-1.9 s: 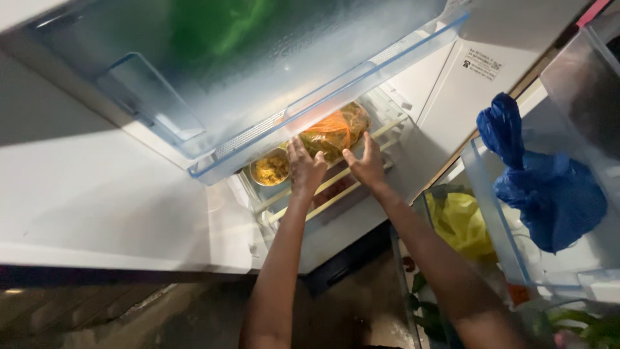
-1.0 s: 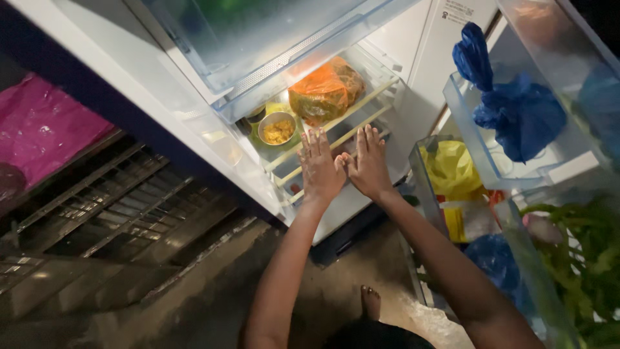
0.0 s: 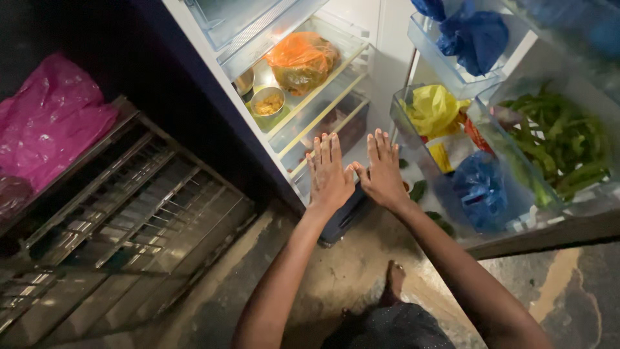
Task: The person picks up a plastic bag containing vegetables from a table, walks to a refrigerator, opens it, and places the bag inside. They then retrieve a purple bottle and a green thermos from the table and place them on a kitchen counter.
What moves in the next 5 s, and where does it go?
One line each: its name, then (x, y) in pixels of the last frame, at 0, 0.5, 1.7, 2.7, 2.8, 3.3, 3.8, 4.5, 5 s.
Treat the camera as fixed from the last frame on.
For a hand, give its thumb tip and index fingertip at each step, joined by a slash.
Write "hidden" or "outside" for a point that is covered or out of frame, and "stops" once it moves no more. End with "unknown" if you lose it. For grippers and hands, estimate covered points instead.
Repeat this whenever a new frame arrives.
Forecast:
blue refrigerator door: (513, 121) (513, 121) (513, 121) outside outside outside (514, 130) (397, 98) (369, 79)
right hand: (356, 165)/(373, 135) (380, 178)/(401, 146) (526, 249)/(572, 213) outside outside (592, 252)/outside (480, 260)/(546, 208) (361, 205)/(372, 164) (322, 182)/(306, 138)

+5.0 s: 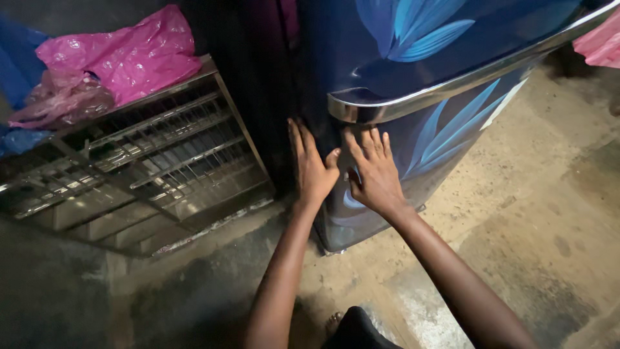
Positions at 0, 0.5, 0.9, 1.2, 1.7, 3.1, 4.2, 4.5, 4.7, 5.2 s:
blue refrigerator door: (421, 97) (421, 91) (412, 103) (409, 108) (442, 77) stops
left hand: (336, 149)/(299, 119) (335, 143)/(297, 113) (333, 147)/(296, 118) (335, 147)/(297, 118) (333, 151)/(296, 119) (469, 179)/(454, 142) outside/(619, 129) outside outside outside
right hand: (349, 174)/(350, 130) (348, 164)/(347, 119) (348, 168)/(345, 125) (350, 167)/(346, 125) (346, 170)/(347, 130) (474, 178)/(484, 143) (616, 173)/outside outside outside outside

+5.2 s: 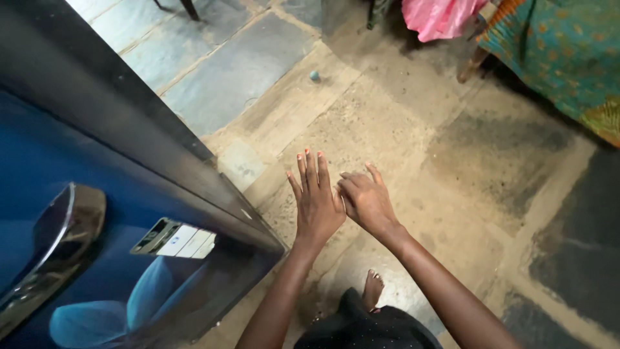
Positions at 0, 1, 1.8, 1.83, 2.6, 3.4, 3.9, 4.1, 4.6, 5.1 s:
left hand: (336, 191)/(318, 154) (321, 95)/(303, 69) (307, 30)/(293, 3) (307, 27)/outside outside outside outside outside outside outside
right hand: (342, 192)/(340, 185) (321, 100)/(314, 73) (309, 33)/(305, 5) (309, 28)/(305, 1) outside outside outside outside outside outside

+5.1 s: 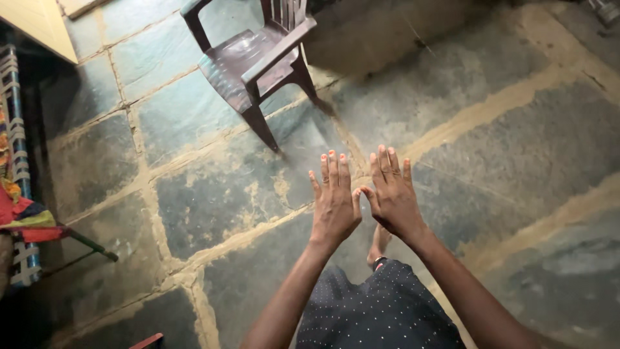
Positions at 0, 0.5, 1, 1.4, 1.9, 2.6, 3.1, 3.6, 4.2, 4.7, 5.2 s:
left hand: (358, 191)/(340, 157) (385, 106)/(366, 75) (383, 35)/(372, 6) outside outside outside outside outside outside outside outside
right hand: (363, 188)/(374, 156) (390, 103)/(397, 72) (387, 35)/(398, 6) outside outside outside outside outside outside outside outside

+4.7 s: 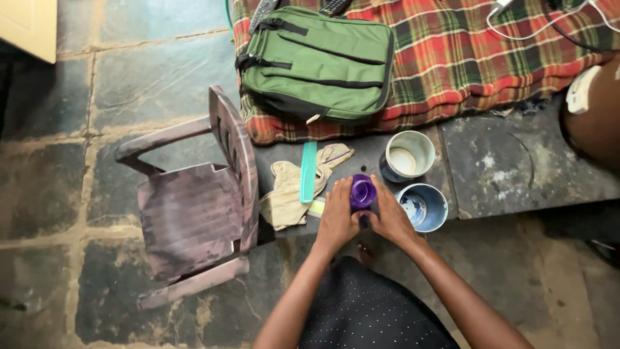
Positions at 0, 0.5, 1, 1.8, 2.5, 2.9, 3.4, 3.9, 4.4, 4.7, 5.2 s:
purple bottle: (361, 193) (359, 196) (361, 199) (343, 240) (291, 337) outside outside outside outside outside outside
left hand: (360, 214)/(349, 178) (366, 212)/(346, 183) (368, 213)/(346, 185) (355, 259)/(326, 232) outside outside outside outside outside outside outside
right hand: (365, 213)/(374, 175) (374, 211)/(369, 177) (376, 213)/(368, 182) (357, 262)/(342, 226) outside/(271, 334) outside outside outside outside outside outside

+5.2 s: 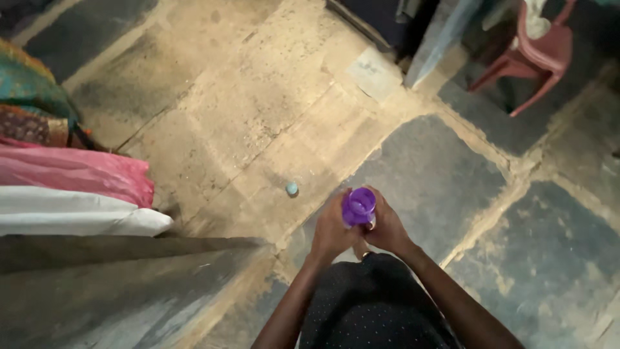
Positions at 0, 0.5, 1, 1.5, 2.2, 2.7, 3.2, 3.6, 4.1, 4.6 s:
purple bottle: (358, 207) (334, 112) (290, 32) outside outside outside outside outside outside outside
left hand: (363, 221)/(348, 188) (342, 115)/(319, 91) (295, 36)/(277, 16) outside outside outside outside outside outside outside
right hand: (359, 224)/(366, 188) (338, 132)/(333, 96) (292, 51)/(290, 17) outside outside outside outside outside outside outside

